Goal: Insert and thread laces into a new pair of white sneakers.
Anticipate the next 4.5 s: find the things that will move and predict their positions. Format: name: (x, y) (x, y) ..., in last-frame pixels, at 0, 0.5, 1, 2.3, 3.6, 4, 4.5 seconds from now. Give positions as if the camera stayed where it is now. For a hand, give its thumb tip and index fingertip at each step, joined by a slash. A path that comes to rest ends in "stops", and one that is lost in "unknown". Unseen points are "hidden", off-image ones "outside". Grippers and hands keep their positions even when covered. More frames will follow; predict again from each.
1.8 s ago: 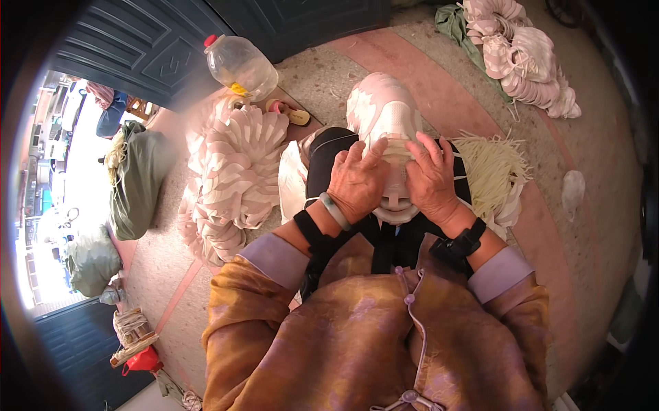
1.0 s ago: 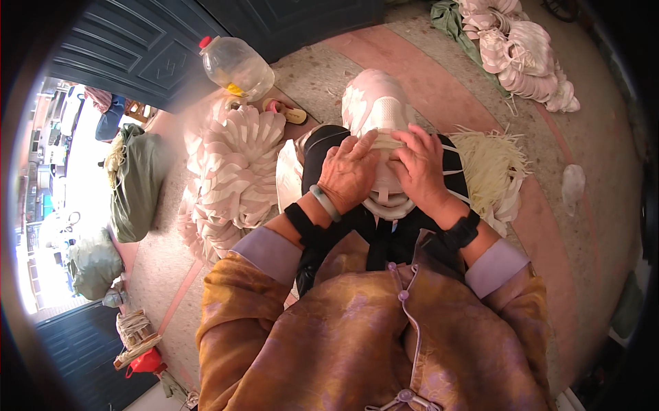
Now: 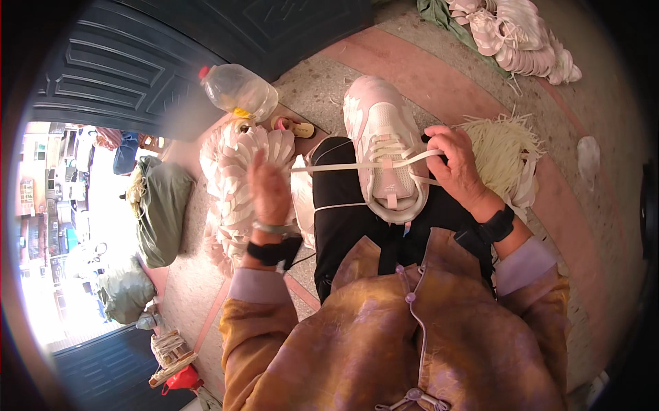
left hand: (276, 171)/(276, 169) (336, 182)/(331, 164) (298, 189)/(301, 184) (272, 190)/(272, 201) (351, 168)/(358, 171) (354, 173)/(359, 180) (359, 168)/(363, 173)
right hand: (431, 155)/(431, 151) (415, 165)/(415, 149) (445, 176)/(448, 169) (493, 171)/(490, 170) (425, 158)/(425, 158) (425, 160)/(426, 157) (418, 162)/(421, 158)

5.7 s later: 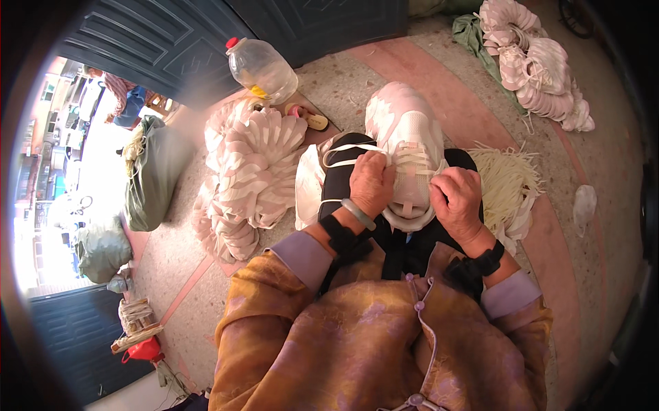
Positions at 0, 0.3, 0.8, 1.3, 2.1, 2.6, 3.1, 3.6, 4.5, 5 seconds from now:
white sneaker: (409, 154) (408, 151) (405, 138) (404, 134) (412, 151) (404, 152) (406, 151) (408, 152) (409, 154) (414, 143)
white shoelace: (411, 166) (410, 165) (398, 153) (394, 154) (415, 163) (405, 156) (408, 161) (406, 162) (413, 162) (429, 167)
left hand: (391, 165)/(384, 166) (393, 176)/(379, 165) (387, 177)/(389, 157) (385, 172)/(388, 159) (400, 187)/(395, 163) (375, 151)/(365, 142) (379, 152)/(380, 157) (378, 134)/(387, 156) (395, 140)/(388, 149) (419, 178)/(421, 170)
right hand: (436, 185)/(437, 182) (431, 185)/(430, 177) (409, 179)/(408, 163) (397, 168)/(401, 164) (506, 233)/(511, 230) (429, 198)/(433, 168) (431, 198)/(440, 167) (433, 181)/(436, 167) (455, 201)/(462, 200) (433, 182)/(439, 170)

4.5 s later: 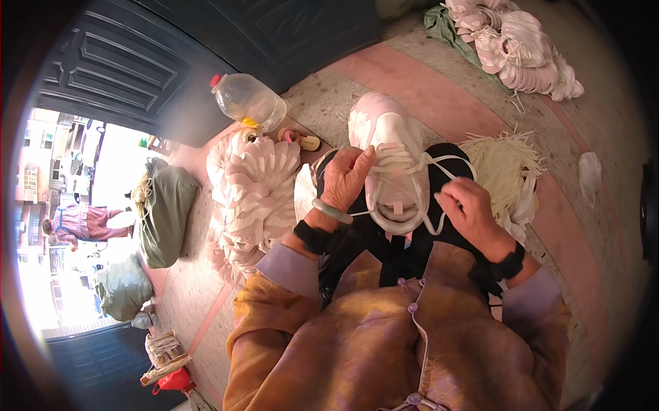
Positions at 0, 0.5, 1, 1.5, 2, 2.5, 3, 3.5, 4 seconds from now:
white shoelace: (397, 167) (418, 170) (415, 174) (391, 177) (397, 175) (398, 175) (401, 177) (396, 181) (395, 182)
left hand: (370, 151)/(369, 160) (404, 182)/(405, 175) (403, 183)/(405, 179) (260, 226)/(259, 224) (335, 200)/(331, 188) (367, 190)/(366, 179) (345, 205)/(344, 201) (342, 212)/(341, 209) (302, 210)/(307, 207)
right hand: (441, 199)/(448, 197) (418, 184)/(422, 171) (420, 188)/(425, 167) (422, 187)/(426, 167) (428, 178)/(436, 163) (440, 156)/(434, 167) (447, 170)/(441, 168) (412, 208)/(419, 206) (443, 195)/(445, 192)

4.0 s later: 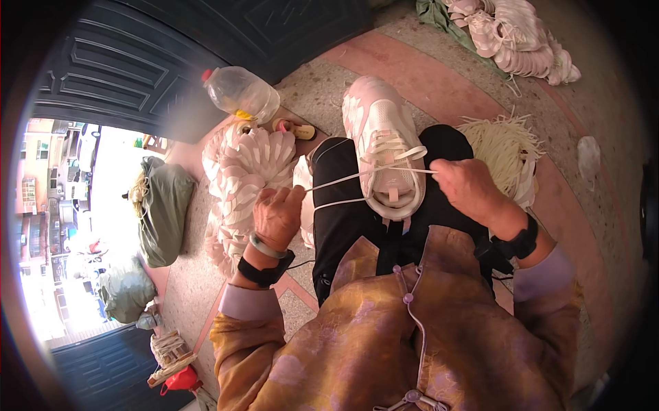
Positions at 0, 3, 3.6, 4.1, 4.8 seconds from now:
white shoelace: (389, 164) (412, 147) (394, 159) (390, 163) (386, 163)
left hand: (296, 198)/(301, 194) (424, 162)/(426, 161) (382, 202)/(372, 203) (324, 166)/(326, 156) (363, 165)/(363, 172)
right hand: (440, 176)/(442, 173) (433, 157)/(433, 158) (416, 181)/(419, 171) (420, 186)/(433, 179) (398, 189)/(402, 189)

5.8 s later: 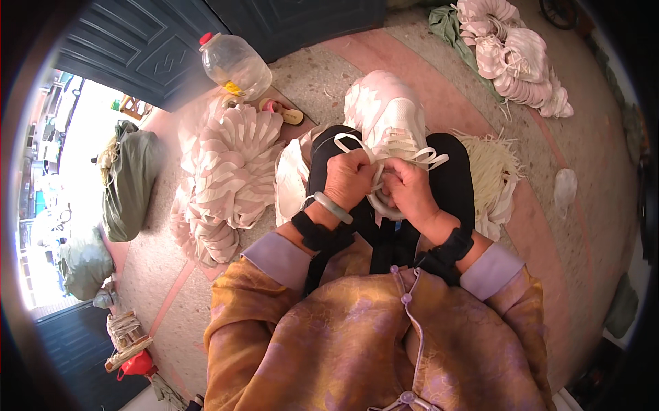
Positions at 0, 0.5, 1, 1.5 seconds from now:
white shoelace: (393, 153) (392, 135) (394, 149) (394, 150)
left hand: (374, 165)/(370, 169) (375, 148)/(372, 156) (369, 141)/(371, 145) (325, 148)/(326, 141)
right hand: (386, 174)/(382, 178) (384, 154)/(382, 159) (403, 178)/(403, 180) (476, 191)/(471, 196)

